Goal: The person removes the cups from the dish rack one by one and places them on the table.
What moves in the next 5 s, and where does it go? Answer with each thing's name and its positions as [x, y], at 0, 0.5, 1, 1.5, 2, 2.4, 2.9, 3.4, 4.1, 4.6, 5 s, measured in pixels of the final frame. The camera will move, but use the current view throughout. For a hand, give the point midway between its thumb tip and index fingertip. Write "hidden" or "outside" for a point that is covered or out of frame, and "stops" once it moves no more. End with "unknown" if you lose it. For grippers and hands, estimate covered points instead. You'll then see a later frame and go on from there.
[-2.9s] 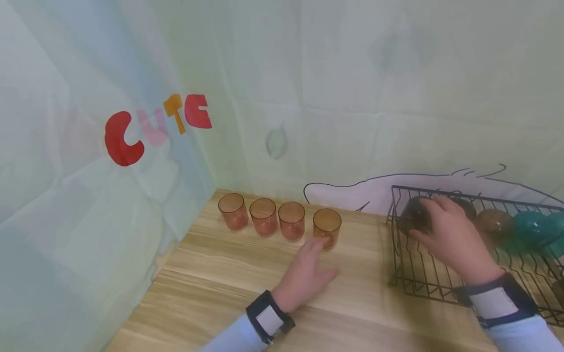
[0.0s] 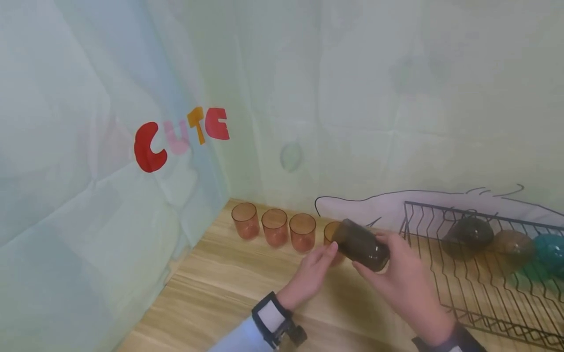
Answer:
dark gray translucent cup: [361, 244] [353, 248] [347, 251] [344, 251] [354, 249] [367, 249] [371, 244] stops
left hand: [327, 246] [326, 242] [325, 242] [326, 240] [340, 242] [353, 244] [357, 241] [360, 239] [359, 239] [346, 249] [316, 252]
right hand: [353, 248] [345, 254] [339, 256] [339, 257] [351, 259] [369, 257] [381, 252] [381, 252] [379, 252] [406, 237] [455, 222]

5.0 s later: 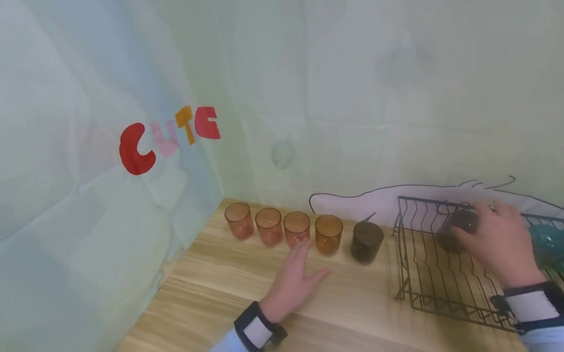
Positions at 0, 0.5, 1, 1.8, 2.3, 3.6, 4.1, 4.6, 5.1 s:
dark gray translucent cup: [458, 230] [457, 229] [453, 234] [448, 230] [429, 218] [350, 244] [345, 249] [330, 253] [285, 238]
left hand: [310, 251] [306, 263] unknown
right hand: [449, 217] [449, 220] [443, 226] [434, 220] [416, 214] [343, 249] [342, 256] [338, 265] [348, 261]

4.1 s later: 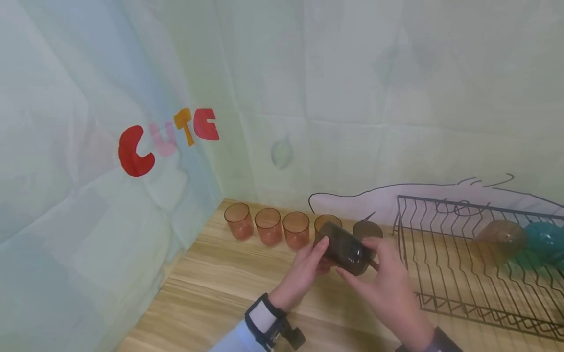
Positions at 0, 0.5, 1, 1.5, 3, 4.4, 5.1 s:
dark gray translucent cup: [344, 248] [329, 253] [283, 238] [231, 243] [231, 241] [227, 246] [227, 246]
amber translucent cup: [499, 240] [499, 240] [499, 240] [499, 240] [499, 240] [483, 232] [483, 234]
left hand: [320, 239] [311, 242] [271, 232] [220, 236] [232, 224] [327, 265] [326, 270]
right hand: [340, 256] [336, 265] [347, 261] [352, 260] [387, 237] [466, 226] [469, 233]

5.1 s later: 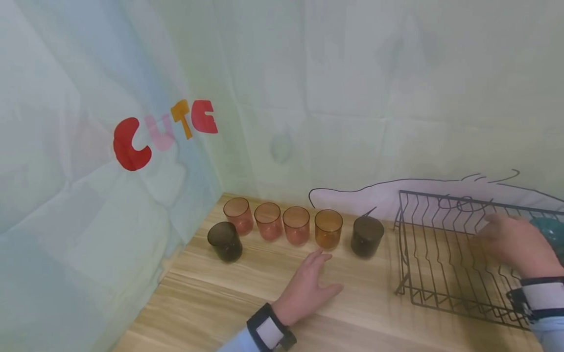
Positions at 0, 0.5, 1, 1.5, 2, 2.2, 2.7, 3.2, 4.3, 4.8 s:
amber translucent cup: [488, 233] [478, 231] [444, 217] [387, 231] [357, 244] [355, 246] [346, 248] [332, 251] [262, 244] [260, 243]
left hand: [325, 267] [324, 263] [323, 255] [329, 247] [329, 242] [328, 240] [324, 236] [317, 240] [254, 239] [250, 238]
right hand: [473, 231] [452, 227] [420, 212] [376, 236] [348, 246] [345, 247] [340, 254] [338, 259] [347, 263] [348, 262]

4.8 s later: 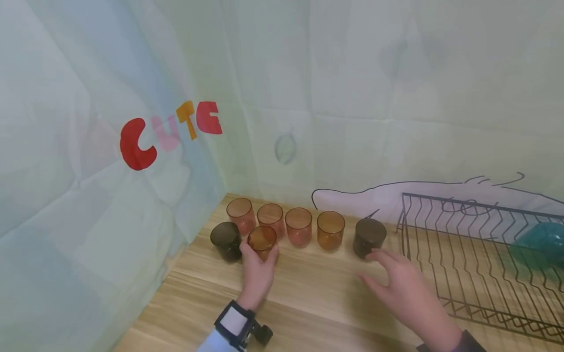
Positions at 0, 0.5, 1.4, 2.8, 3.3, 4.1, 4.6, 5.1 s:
dark gray translucent cup: hidden hidden hidden hidden hidden [482, 236] [391, 240] [351, 247]
left hand: [253, 238] [253, 232] [313, 241] [324, 268] [324, 269] [324, 258] [324, 253] [326, 248]
right hand: [350, 263] [363, 256] [493, 242] unknown

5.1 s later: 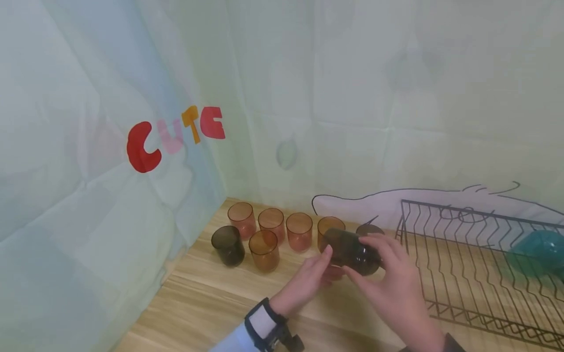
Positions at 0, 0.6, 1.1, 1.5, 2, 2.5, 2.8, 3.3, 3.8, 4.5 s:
dark gray translucent cup: [352, 251] [348, 255] [341, 256] [335, 258] [325, 259] [306, 255] [301, 254] [299, 254] stops
left hand: [327, 252] [324, 249] [321, 244] [321, 247] [316, 250] [298, 249] [293, 249] [290, 248] [288, 247] [313, 241]
right hand: [342, 255] [340, 258] [335, 262] [333, 265] [329, 271] [333, 271] [334, 272] [336, 272] [339, 271] [377, 245]

